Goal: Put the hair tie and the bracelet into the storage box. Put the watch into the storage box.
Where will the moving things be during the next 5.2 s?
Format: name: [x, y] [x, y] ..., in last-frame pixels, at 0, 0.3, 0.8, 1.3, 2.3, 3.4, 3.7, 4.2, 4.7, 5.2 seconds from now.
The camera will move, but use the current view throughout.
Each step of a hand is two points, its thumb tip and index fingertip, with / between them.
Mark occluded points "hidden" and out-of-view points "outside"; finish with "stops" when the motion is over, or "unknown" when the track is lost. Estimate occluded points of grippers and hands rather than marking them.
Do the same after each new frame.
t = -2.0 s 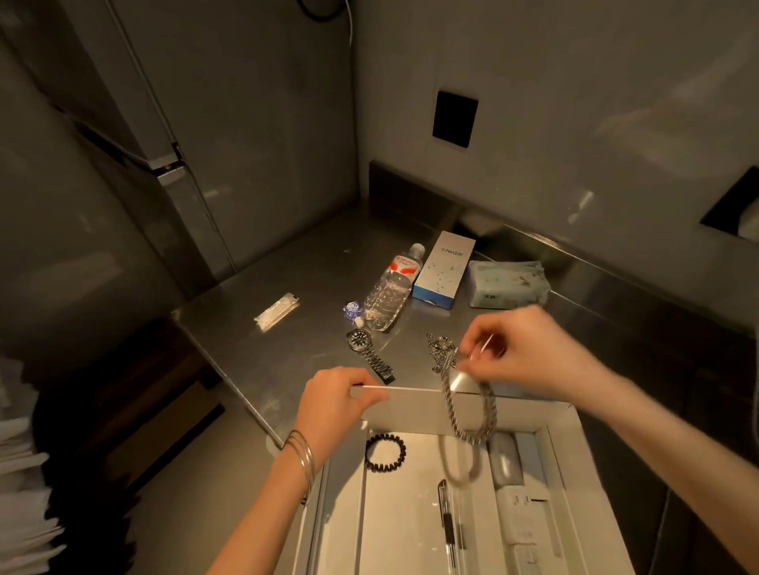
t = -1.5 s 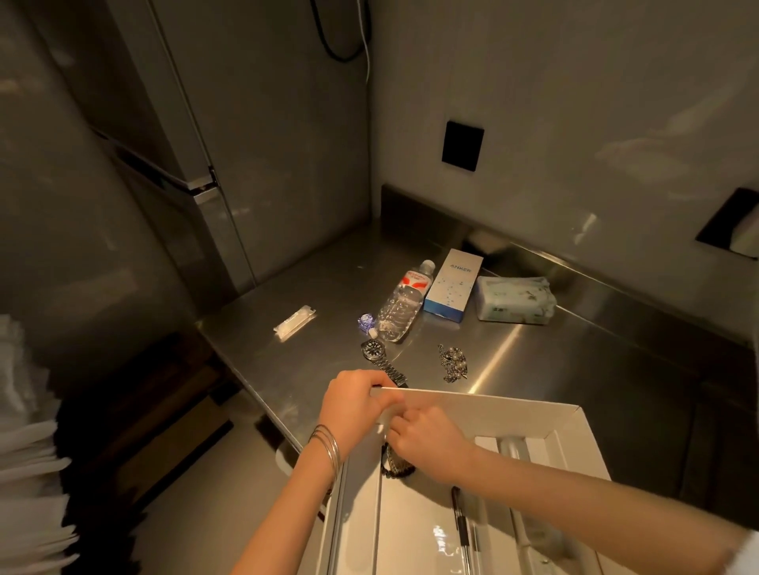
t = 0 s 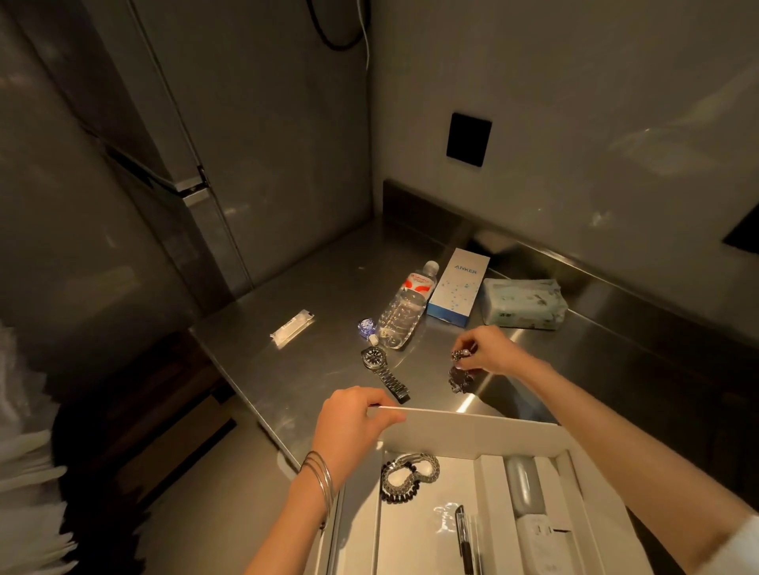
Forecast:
white storage box: [474, 504] [479, 519] [474, 522] [476, 516] [456, 499] [483, 524] [484, 537] [475, 546] [479, 553] [481, 528]
silver chain bracelet: [460, 370] [482, 371] [422, 456] [399, 467] stops
metal wristwatch: [382, 370] [382, 370] [382, 370] [382, 370] [376, 366] [470, 341] [468, 479] [388, 557] stops
right hand: [457, 364]/[454, 356] [471, 365]/[467, 353] [407, 468]/[404, 461] [416, 460]/[394, 446] [369, 368]/[382, 347] [463, 335]/[459, 316] [467, 487]/[458, 465] [397, 565]/[404, 553] [418, 566]/[433, 559] [387, 327]/[383, 329]

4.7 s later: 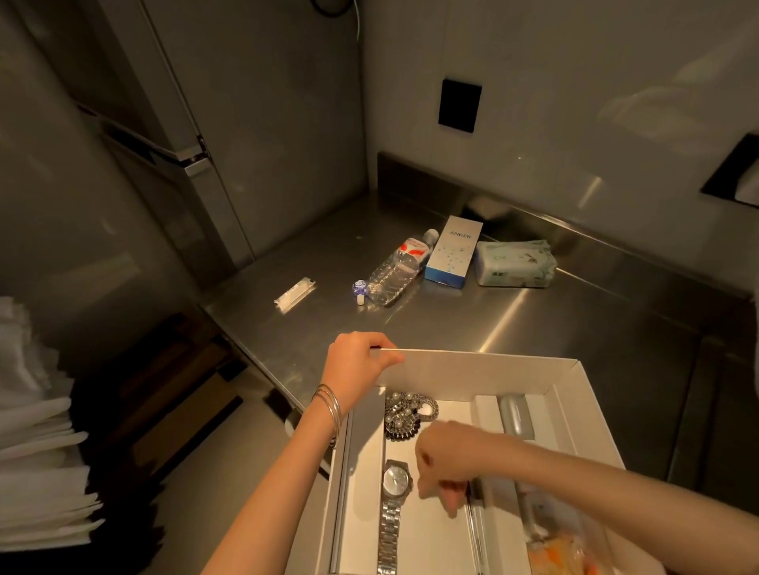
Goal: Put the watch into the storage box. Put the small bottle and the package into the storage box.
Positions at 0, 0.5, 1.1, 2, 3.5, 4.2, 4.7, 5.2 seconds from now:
white storage box: [474, 468] [476, 448] [437, 423] [477, 455] [478, 454] [416, 401] [451, 401] [473, 450]
small blue bottle: [359, 290] [359, 290] [358, 300] [455, 404] [461, 419] stops
small cotton swab package: [294, 294] [294, 294] [294, 294] [294, 294] [294, 294] [291, 298] [337, 325] [457, 354]
right hand: [420, 485]/[434, 481] [385, 283]/[382, 286] [368, 296]/[354, 287] [456, 399]/[455, 400] [438, 342]/[434, 343] [317, 299]/[296, 279] [354, 318]/[346, 309] [498, 382]/[486, 374]

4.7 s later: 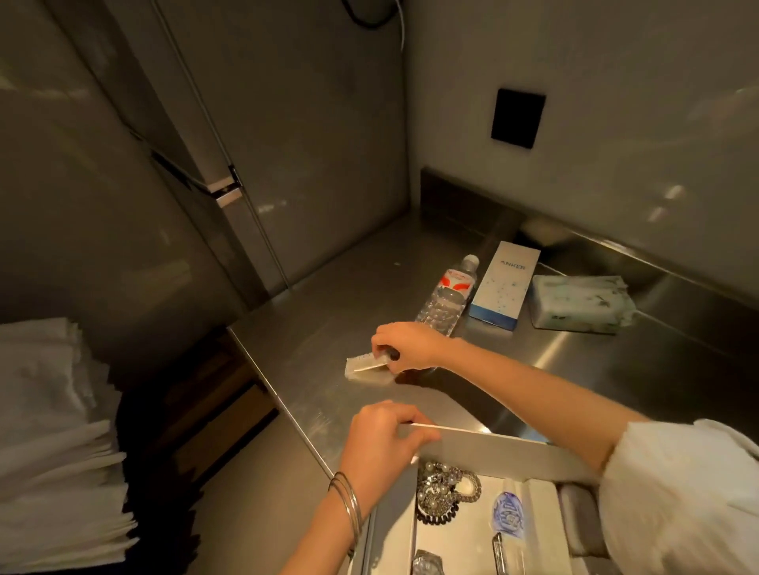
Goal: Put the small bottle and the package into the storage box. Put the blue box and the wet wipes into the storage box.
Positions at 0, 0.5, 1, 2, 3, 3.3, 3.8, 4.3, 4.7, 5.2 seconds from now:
white storage box: [498, 504] outside outside outside [539, 540] [533, 502] [510, 471] [531, 495] [529, 522] [523, 519]
small cotton swab package: [369, 366] [507, 440] [489, 521] outside [508, 563] stops
blue and white Anker box: [505, 285] [505, 285] [505, 285] [505, 285] [505, 285] [505, 285] [506, 280] [531, 277] [632, 509] [478, 531]
left hand: [442, 429]/[438, 428] [440, 430]/[437, 432] [440, 435]/[438, 438] [440, 436]/[436, 436] [445, 387]/[440, 389] [449, 372]/[447, 374] stops
right hand: [386, 365]/[378, 353] [564, 499]/[548, 494] [517, 513]/[504, 517] outside [571, 352]/[561, 346] [532, 308]/[526, 301] [473, 300]/[478, 285] [534, 277]/[545, 251] [675, 555]/[598, 455] [488, 549]/[503, 500]

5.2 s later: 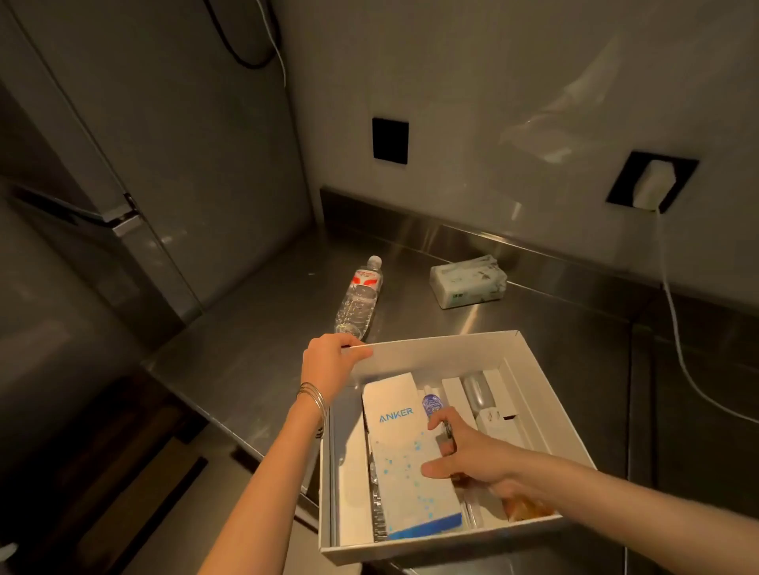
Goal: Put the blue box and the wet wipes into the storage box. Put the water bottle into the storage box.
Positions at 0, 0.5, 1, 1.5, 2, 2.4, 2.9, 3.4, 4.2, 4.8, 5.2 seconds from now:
white storage box: [445, 445] [449, 441] [444, 441] [443, 428] [444, 429] [451, 441] stops
blue and white Anker box: [410, 456] [367, 459] [369, 460] [382, 448] stops
green wet wipes pack: [467, 282] [467, 282] [467, 282] [467, 282] [464, 293] [461, 355] [449, 420] [440, 421] [468, 406] [445, 429] [441, 412]
right hand: [421, 470]/[427, 431] [367, 477]/[381, 443] [374, 444]/[385, 442] [488, 279]/[482, 277] [460, 301]/[454, 290] [495, 367]/[474, 367] [476, 419]/[460, 425] [458, 409]/[423, 395] [465, 391]/[469, 394] [440, 420]/[432, 420] [406, 298]/[400, 304]

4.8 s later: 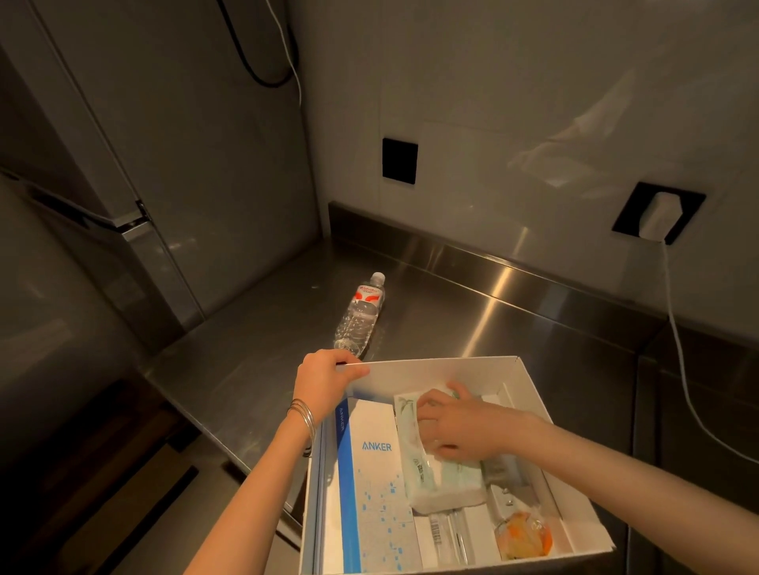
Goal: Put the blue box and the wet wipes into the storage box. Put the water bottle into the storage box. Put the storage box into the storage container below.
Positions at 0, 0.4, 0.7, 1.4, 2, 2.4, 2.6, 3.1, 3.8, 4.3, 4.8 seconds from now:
white storage box: [445, 465] [444, 468] [429, 452] [428, 443] [443, 469] [443, 465] [442, 464] [435, 474] [443, 489] [452, 502] [446, 501]
green wet wipes pack: [438, 454] [433, 437] [433, 437] [433, 437] [433, 437] [433, 437] [433, 437] [433, 437] [433, 437] [463, 477] [454, 474]
clear water bottle with red label: [361, 315] [361, 315] [358, 316] [404, 329] [466, 422] [436, 498] [439, 521] [436, 527] [436, 527] [456, 527] [443, 520]
left hand: [366, 360]/[363, 362] [365, 360]/[362, 361] [363, 363]/[365, 366] [365, 363]/[367, 367] [362, 361]/[364, 368] [366, 360]/[364, 365] [366, 360]/[364, 364] [366, 360]/[364, 363] [361, 391]/[355, 360] outside/[429, 527] outside/[405, 540]
right hand: [433, 444]/[426, 444] [405, 316]/[399, 322] [388, 311]/[358, 292] [413, 343]/[393, 316] [443, 437]/[452, 385] [401, 516]/[421, 461] [407, 526]/[405, 483] [452, 513]/[455, 499] outside/[474, 555] outside/[479, 544] [485, 572]/[479, 532]

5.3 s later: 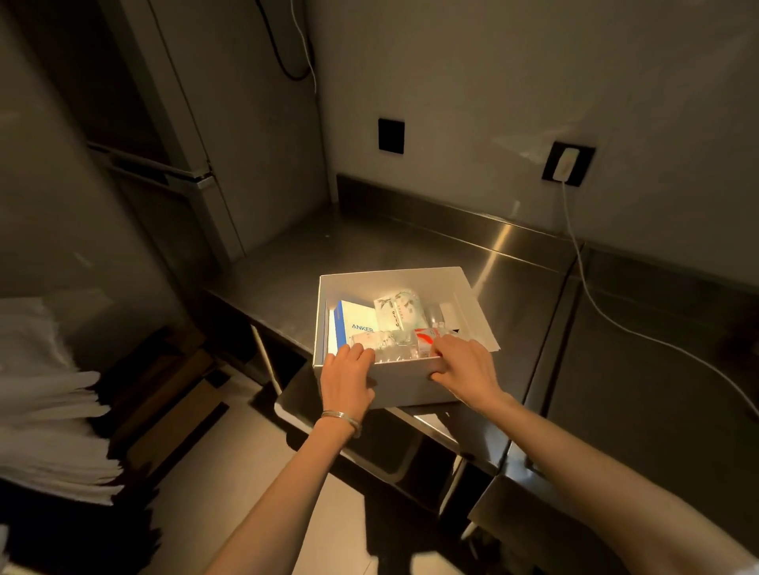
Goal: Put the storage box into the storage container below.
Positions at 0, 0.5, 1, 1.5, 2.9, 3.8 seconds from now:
white storage box: [401, 332] [282, 399] [187, 428] [169, 420] [335, 459] [365, 420]
blue and white Anker box: [357, 324] [222, 412] [132, 442] [132, 411] [315, 441] [349, 406]
green wet wipes pack: [401, 313] [274, 383] [181, 407] [168, 403] [337, 449] [367, 414]
clear water bottle with red label: [400, 345] [290, 411] [204, 436] [177, 436] [332, 458] [363, 422]
left hand: [377, 371]/[373, 353] [270, 452]/[257, 429] [164, 519]/[157, 495] [130, 466]/[131, 449] [312, 470]/[311, 464] [344, 427]/[348, 418]
right hand: [424, 370]/[432, 356] [329, 431]/[334, 405] [250, 460]/[247, 436] [196, 475]/[199, 454] [346, 483]/[350, 474] [372, 452]/[377, 435]

